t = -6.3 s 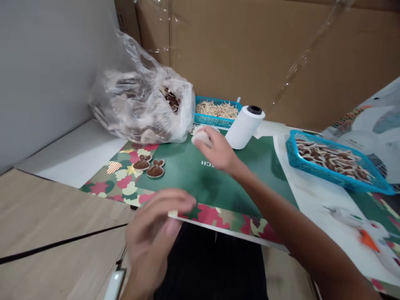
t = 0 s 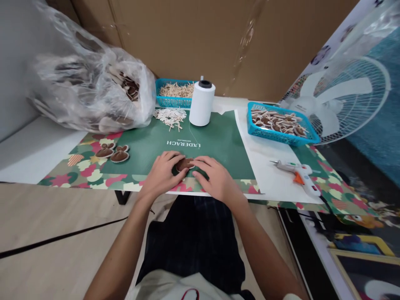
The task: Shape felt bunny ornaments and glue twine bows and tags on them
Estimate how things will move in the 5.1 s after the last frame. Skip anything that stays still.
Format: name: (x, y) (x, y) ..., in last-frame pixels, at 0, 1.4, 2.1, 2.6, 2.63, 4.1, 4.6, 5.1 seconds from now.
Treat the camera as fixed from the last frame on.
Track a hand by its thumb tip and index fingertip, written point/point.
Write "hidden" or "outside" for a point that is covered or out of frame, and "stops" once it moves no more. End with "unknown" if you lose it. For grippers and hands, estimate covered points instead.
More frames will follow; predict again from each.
brown felt bunny: (184, 165) (184, 164) (182, 154) (190, 134) (190, 134) (193, 141) (193, 138) (192, 137)
white thread strand: hidden hidden (196, 139) (195, 146) (195, 146) (195, 130) stops
left hand: (186, 168)/(187, 159) (187, 169)/(186, 168) (185, 161)/(183, 157) (196, 141)/(192, 137) (197, 142)/(192, 138) (198, 147)/(198, 145) (198, 146)/(197, 142) (201, 142)/(199, 139)
right hand: (196, 172)/(190, 164) (199, 164)/(193, 162) (198, 147)/(200, 152) (194, 157)/(194, 160) (194, 158)/(194, 161) (202, 138)/(199, 140) (199, 131)/(203, 136) (198, 150)/(198, 155)

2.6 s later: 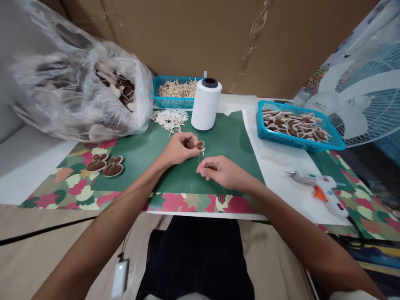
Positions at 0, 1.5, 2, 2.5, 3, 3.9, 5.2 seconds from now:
brown felt bunny: (194, 145) (197, 154) (197, 151) (196, 148) (194, 147) stops
white thread strand: (199, 157) (199, 137) (202, 139) (200, 141) (200, 138) stops
left hand: (201, 152)/(196, 147) (203, 159)/(203, 155) (203, 158)/(202, 152) (206, 152)/(203, 148) (203, 151)/(201, 147) (203, 150)/(203, 144) (202, 149)/(198, 143)
right hand: (199, 172)/(199, 175) (207, 147)/(204, 149) (203, 138)/(208, 143) (203, 163)/(202, 168) (203, 138)/(203, 144) stops

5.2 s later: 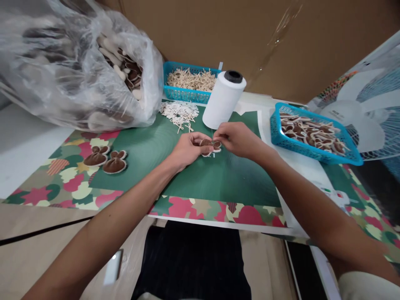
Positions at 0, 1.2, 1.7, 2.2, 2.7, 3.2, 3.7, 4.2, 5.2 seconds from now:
brown felt bunny: (209, 147) (208, 146) (204, 142) (200, 138) (194, 133) (206, 185) (207, 192) (206, 190) (202, 194)
white thread strand: (212, 137) (207, 126) (209, 129) (211, 132) (215, 135) hidden hidden hidden hidden
left hand: (215, 150)/(211, 143) (213, 147)/(210, 142) (209, 125)/(202, 126) (208, 123)/(203, 123) (194, 125)/(186, 129) (200, 183)/(198, 183) (210, 190)/(210, 190) (202, 184)/(207, 189) (209, 198)/(205, 191)
right hand: (217, 139)/(215, 145) (208, 112)/(208, 119) unknown

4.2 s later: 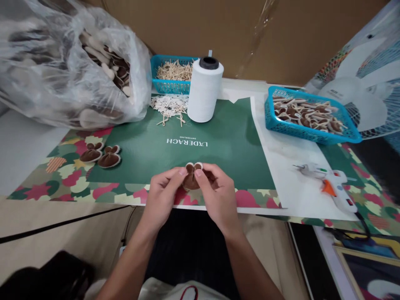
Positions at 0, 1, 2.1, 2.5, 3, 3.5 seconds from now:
brown felt bunny: (193, 176) (189, 180) (195, 187) (195, 186) (195, 189) (192, 187)
left hand: (187, 170)/(194, 175) (195, 182)/(193, 177) (192, 180)/(194, 179) (197, 187)/(197, 183) (201, 194)/(197, 186) (196, 188)/(194, 183)
right hand: (196, 170)/(193, 169) (197, 179)/(192, 176) (203, 174)/(194, 174) (201, 177)/(196, 174) (199, 179)/(194, 182) (196, 182)/(191, 177)

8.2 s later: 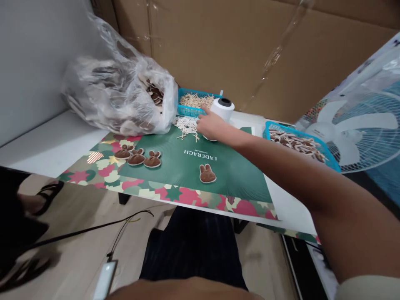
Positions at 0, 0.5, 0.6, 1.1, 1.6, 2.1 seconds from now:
white thread strand: hidden (217, 73) (244, 63) (229, 170) (229, 173) (203, 178)
right hand: (202, 132)/(203, 137) (238, 45)/(228, 73) (247, 52)/(235, 73) (237, 196)/(243, 213) (241, 215)/(251, 236) (221, 213)/(231, 231)

